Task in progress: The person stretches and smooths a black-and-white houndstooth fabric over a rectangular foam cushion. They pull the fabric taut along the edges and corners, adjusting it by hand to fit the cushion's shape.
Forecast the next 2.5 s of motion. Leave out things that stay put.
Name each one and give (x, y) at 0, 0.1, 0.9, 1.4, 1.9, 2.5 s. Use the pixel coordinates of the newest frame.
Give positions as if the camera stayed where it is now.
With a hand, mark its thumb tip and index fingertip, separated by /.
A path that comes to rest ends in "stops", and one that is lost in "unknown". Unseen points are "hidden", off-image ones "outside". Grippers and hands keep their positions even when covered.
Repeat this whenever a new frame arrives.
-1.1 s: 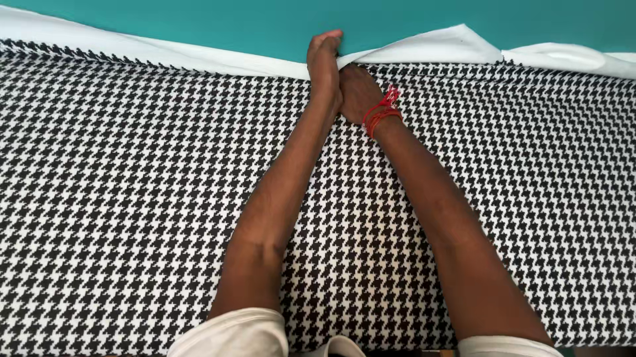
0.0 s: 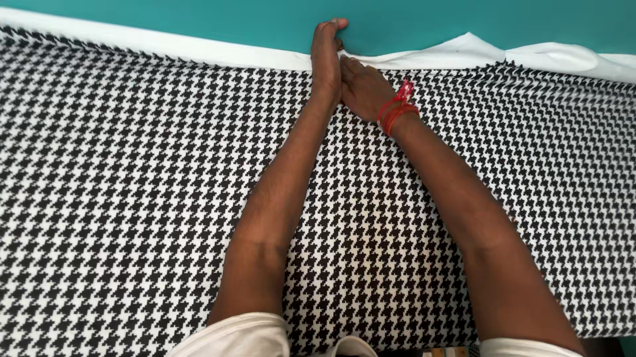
left hand: (333, 16)/(347, 17) (333, 14)/(350, 19) (351, 4)/(355, 24) (360, 57)/(354, 53) (345, 63)/(345, 56) (358, 66)/(345, 55)
right hand: (339, 86)/(336, 61) (335, 84)/(334, 58) (323, 70)/(329, 56) (416, 58)/(414, 35) (419, 66)/(420, 57) (420, 69)/(430, 59)

